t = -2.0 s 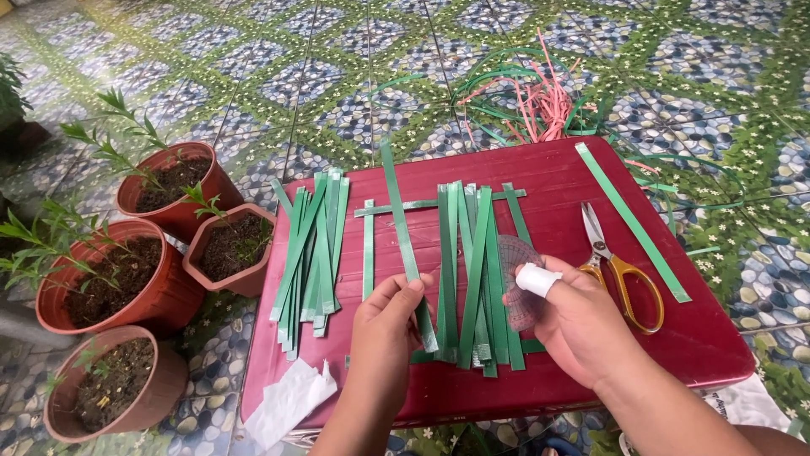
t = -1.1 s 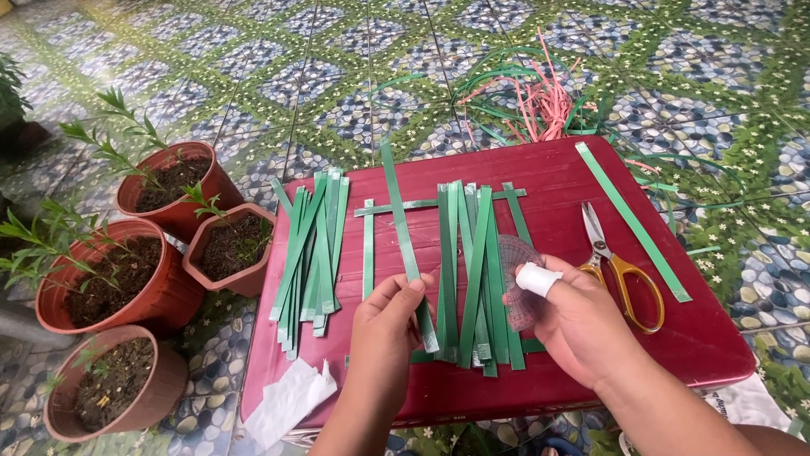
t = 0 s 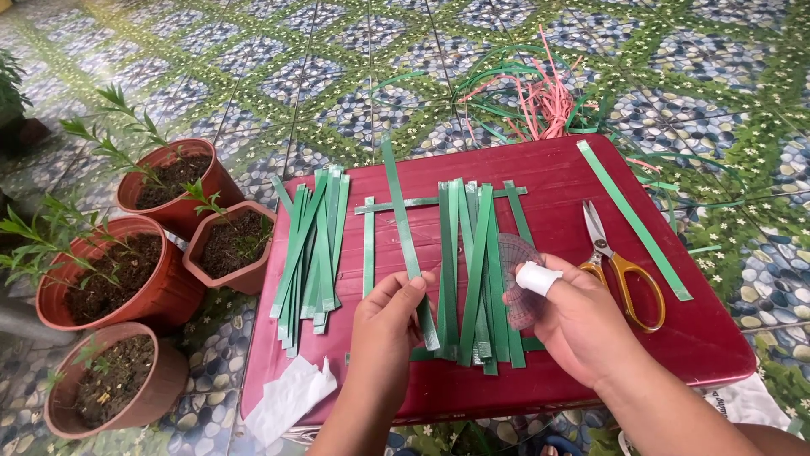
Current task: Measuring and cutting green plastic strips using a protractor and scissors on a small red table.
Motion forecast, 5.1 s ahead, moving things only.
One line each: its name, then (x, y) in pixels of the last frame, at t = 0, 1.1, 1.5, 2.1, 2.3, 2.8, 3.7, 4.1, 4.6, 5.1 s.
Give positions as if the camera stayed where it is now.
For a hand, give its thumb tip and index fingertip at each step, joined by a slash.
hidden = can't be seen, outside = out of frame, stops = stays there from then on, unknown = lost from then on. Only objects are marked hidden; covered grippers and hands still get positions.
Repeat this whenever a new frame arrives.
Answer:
green plastic strip: (408, 243) (407, 243) (408, 240) (407, 241) (408, 242) (408, 241) (408, 241) (410, 239) (414, 231) (432, 222)
clear plastic protractor: (520, 280) (519, 280) (519, 280) (519, 281) (519, 280) (520, 281) (518, 282) (519, 281) (518, 283) (500, 297)
left hand: (420, 279)/(434, 284) (420, 280)/(434, 283) (420, 280)/(436, 282) (422, 279)/(436, 282) (421, 279)/(435, 286) (422, 279)/(437, 284) (424, 279)/(428, 297) (425, 280)/(437, 289) (429, 280)/(441, 260) (445, 296)/(452, 268)
right hand: (525, 277)/(516, 263) (524, 277)/(517, 264) (524, 277)/(515, 264) (524, 276)/(517, 263) (524, 275)/(516, 261) (525, 277)/(516, 263) (525, 277)/(515, 262) (525, 278)/(515, 263) (523, 279)/(514, 265) (497, 295)/(494, 291)

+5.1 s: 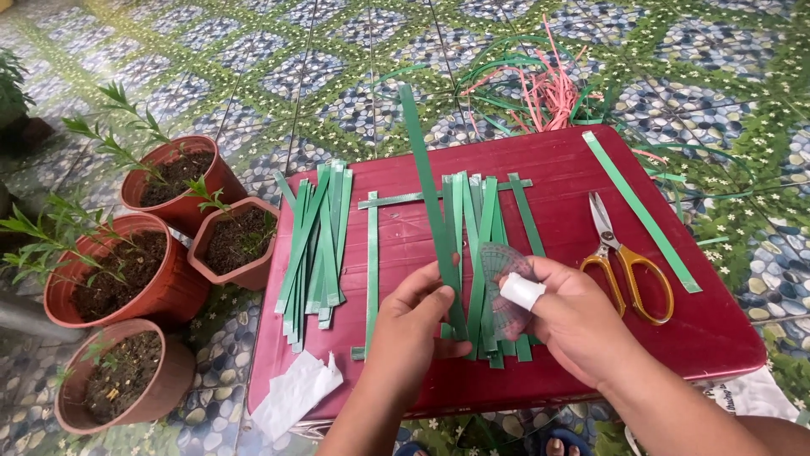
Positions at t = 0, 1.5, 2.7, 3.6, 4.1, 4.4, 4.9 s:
green plastic strip: (435, 215) (452, 214) (456, 210) (456, 211) (456, 214) (455, 223) (435, 229)
clear plastic protractor: (505, 290) (488, 302) (488, 307) (488, 306) (488, 309) (489, 313) (479, 323)
left hand: (449, 289)/(456, 261) (469, 302)/(481, 275) (471, 309)/(484, 284) (470, 307)/(485, 282) (470, 307)/(485, 282) (467, 305)/(488, 293) (445, 294)/(464, 284)
right hand: (502, 288)/(499, 284) (478, 309)/(470, 294) (479, 316)/(469, 305) (479, 315)/(469, 304) (477, 313)/(469, 305) (475, 317)/(468, 315) (464, 330)/(455, 322)

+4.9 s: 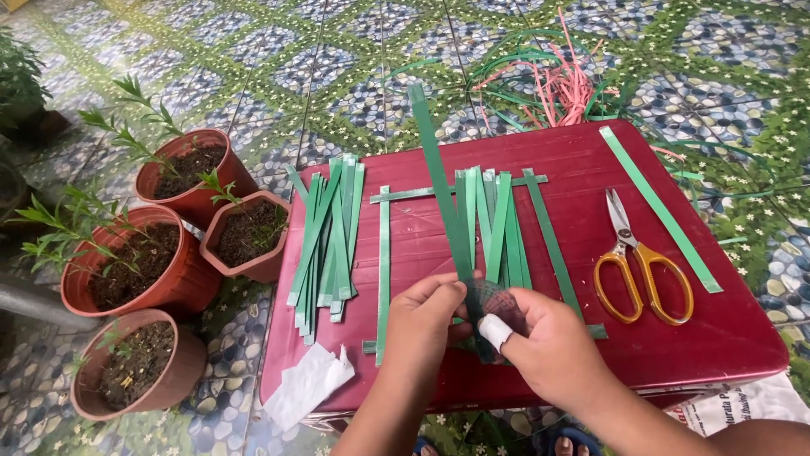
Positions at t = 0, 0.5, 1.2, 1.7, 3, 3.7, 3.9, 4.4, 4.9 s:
green plastic strip: (451, 222) (448, 221) (438, 226) (497, 243) (504, 260) stops
clear plastic protractor: (494, 317) (493, 318) (487, 322) (536, 263) (528, 269) stops
left hand: (459, 287)/(479, 277) (461, 289)/(472, 288) (449, 293)/(467, 290) (484, 312)/(496, 310) (496, 320)/(512, 328) stops
right hand: (478, 323)/(469, 315) (479, 325)/(468, 317) (477, 327)/(468, 319) (517, 280)/(517, 258) (513, 284)/(506, 270) stops

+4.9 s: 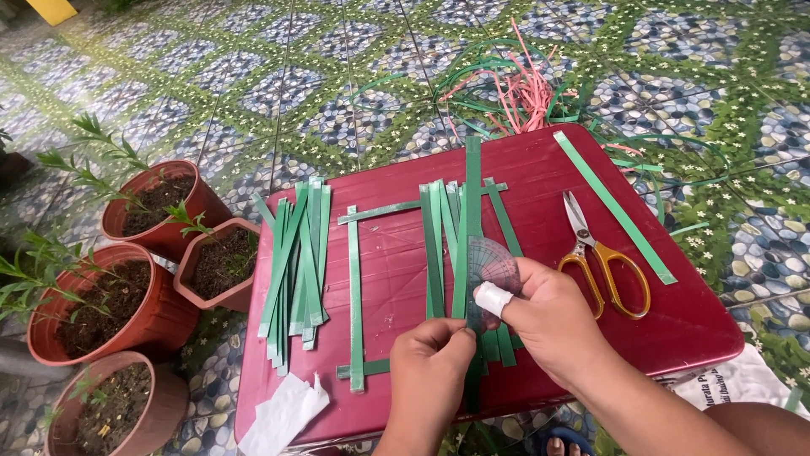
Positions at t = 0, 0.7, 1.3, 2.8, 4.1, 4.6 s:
green plastic strip: (471, 272) (460, 308) (439, 331) (465, 320) (480, 346) (415, 297)
clear plastic protractor: (491, 281) (477, 307) (462, 332) (507, 260) (501, 268) (560, 224)
left hand: (467, 333)/(482, 344) (438, 305)/(450, 293) (421, 310)/(437, 302) (463, 331)/(478, 340) (477, 323)/(490, 338) (374, 283)/(369, 269)
right hand: (476, 295)/(472, 285) (463, 322)/(462, 309) (448, 349)/(434, 335) (499, 286)/(490, 258) (494, 288)/(486, 268) (559, 235)/(565, 216)

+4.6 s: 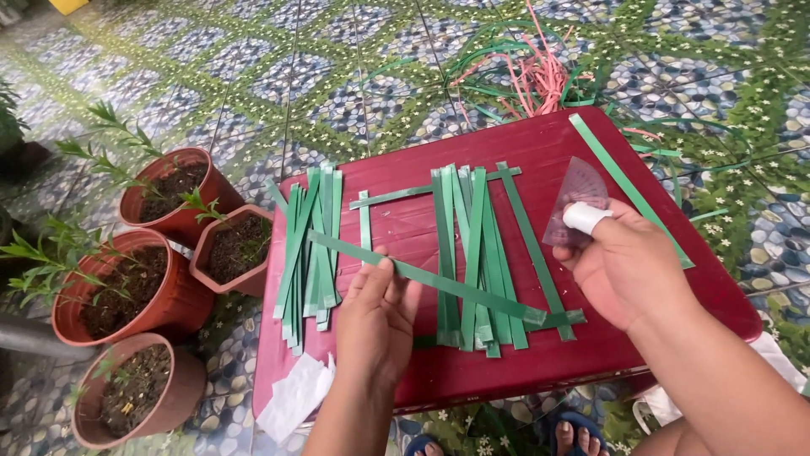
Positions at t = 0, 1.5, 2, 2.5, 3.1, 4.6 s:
green plastic strip: (428, 279) (406, 303) hidden hidden (418, 277) (457, 214)
clear plastic protractor: (576, 205) (557, 223) (561, 221) (560, 219) (495, 295) (490, 287)
left hand: (387, 264)/(382, 251) (430, 302)/(423, 329) unknown
right hand: (574, 216)/(581, 197) (559, 237)/(555, 220) (563, 235)/(562, 211) (561, 232)/(556, 212) (498, 310)/(477, 298) (484, 293)/(473, 272)

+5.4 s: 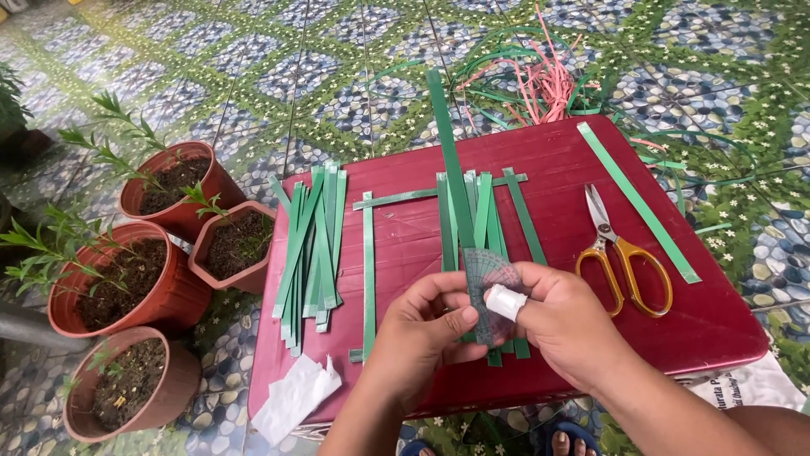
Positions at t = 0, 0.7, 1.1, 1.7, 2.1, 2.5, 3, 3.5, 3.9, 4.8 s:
green plastic strip: (462, 210) (464, 210) (465, 207) (468, 209) (464, 210) (461, 214) (458, 213) (455, 216) (434, 232) (426, 230)
clear plastic protractor: (491, 295) (494, 299) (492, 298) (492, 295) (491, 296) (489, 299) (489, 300) (489, 302) (480, 318) (473, 324)
left hand: (474, 311)/(470, 281) (476, 316)/(469, 267) (475, 313)/(469, 267) (474, 311)/(470, 271) (472, 309)/(468, 273) (474, 313)/(468, 276) (473, 313)/(466, 277) (472, 314)/(469, 283) (446, 292)/(470, 274) (437, 297)/(465, 285)
right hand: (485, 299)/(472, 288) (490, 301)/(473, 291) (490, 299)/(472, 291) (488, 293)/(469, 285) (487, 296)/(473, 293) (486, 300)/(469, 294) (485, 298)/(473, 301) (484, 301)/(475, 306) (471, 320)/(474, 336) (465, 327)/(470, 347)

